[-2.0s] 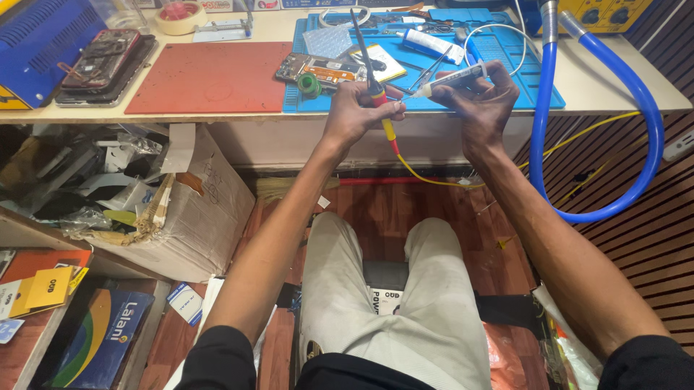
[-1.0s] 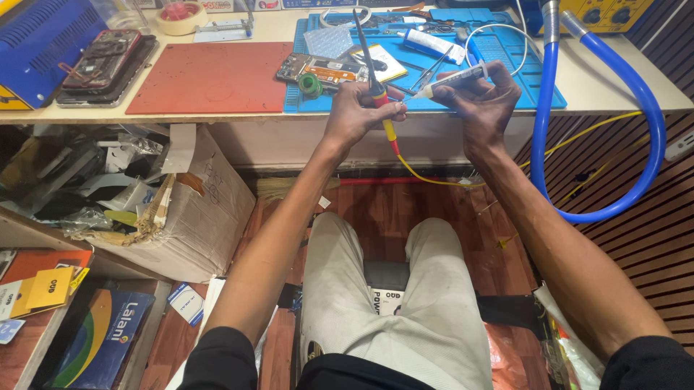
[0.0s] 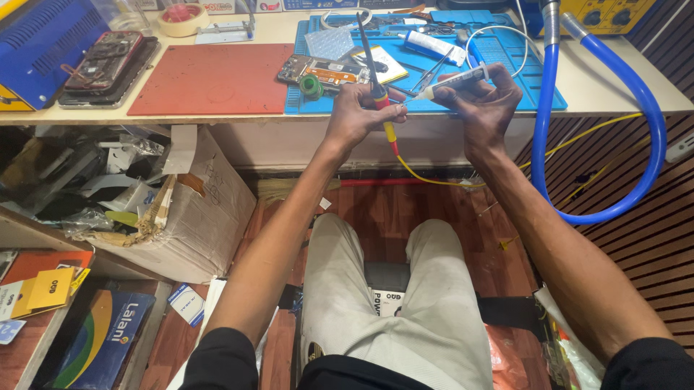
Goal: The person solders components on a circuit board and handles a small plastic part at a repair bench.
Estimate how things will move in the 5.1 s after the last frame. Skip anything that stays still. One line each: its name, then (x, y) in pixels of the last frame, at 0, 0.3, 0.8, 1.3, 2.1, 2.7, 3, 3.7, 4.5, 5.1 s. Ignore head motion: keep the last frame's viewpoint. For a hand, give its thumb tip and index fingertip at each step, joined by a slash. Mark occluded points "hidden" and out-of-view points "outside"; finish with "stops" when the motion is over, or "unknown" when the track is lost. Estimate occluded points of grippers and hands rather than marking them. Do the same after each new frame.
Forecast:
red and yellow soldering iron: (382, 101) (381, 101) (381, 101) (382, 101) (379, 95) (386, 93) (367, 73) (398, 80) (471, 60) (467, 62)
white flux syringe: (455, 82) (455, 83) (455, 83) (457, 82) (480, 56) (467, 65) (464, 66) (464, 66) (464, 66) hidden
left hand: (401, 109)/(402, 99) (401, 109)/(402, 100) (400, 108)/(402, 99) (401, 107)/(403, 98) (398, 98)/(397, 93) (404, 92)/(404, 85) (386, 67)/(387, 60) (413, 78)/(414, 77) (385, 93)/(387, 85) (386, 94)/(386, 86)
right hand: (438, 86)/(464, 77) (438, 86)/(462, 78) (438, 87)/(462, 79) (440, 85)/(465, 78) (480, 67)/(489, 60) (465, 81)/(478, 74) (410, 128)/(415, 135) (434, 90)/(428, 86) (493, 62)/(502, 53) (485, 65)/(495, 55)

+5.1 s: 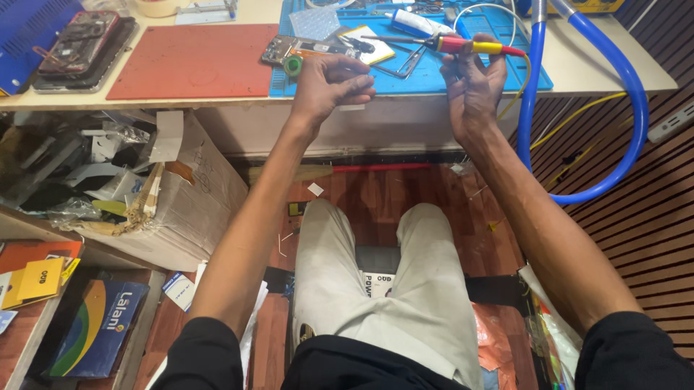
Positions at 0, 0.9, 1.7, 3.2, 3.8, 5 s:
right hand: (468, 48)/(478, 37) (489, 40)/(485, 38) (491, 38)/(493, 32) (483, 42)/(485, 38) stops

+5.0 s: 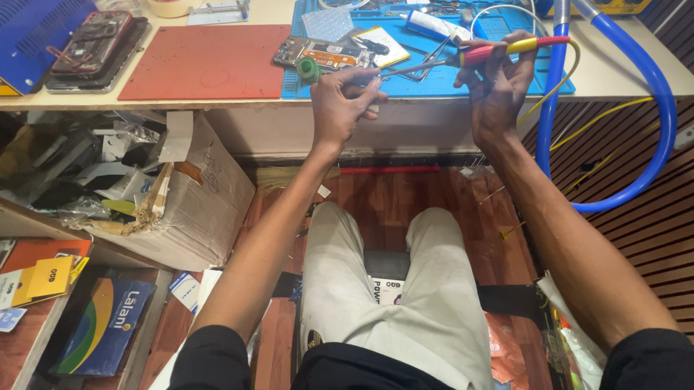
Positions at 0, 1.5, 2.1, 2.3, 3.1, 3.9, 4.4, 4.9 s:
right hand: (504, 44)/(506, 39) (503, 43)/(507, 38) (503, 44)/(507, 39) (503, 44)/(507, 40) (503, 44)/(507, 40) (505, 43)/(508, 39) (504, 44)/(507, 39) (525, 40)/(517, 39)

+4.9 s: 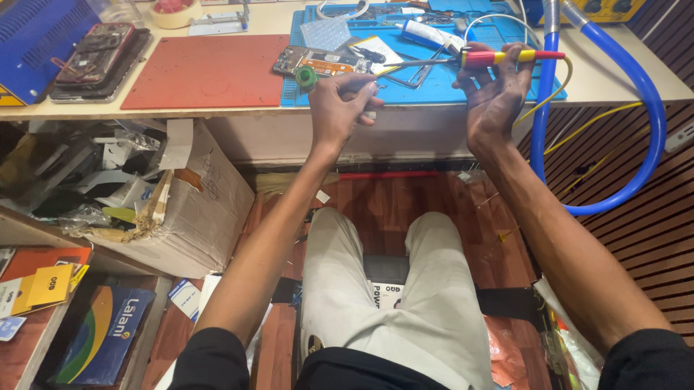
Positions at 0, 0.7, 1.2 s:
red and yellow soldering iron: (476, 58) (457, 51) (399, 58)
left hand: (374, 85)/(375, 74) (370, 84)/(375, 79) (403, 67)/(403, 60)
right hand: (517, 48)/(509, 47) (488, 52)/(486, 50) (434, 72)/(424, 68)

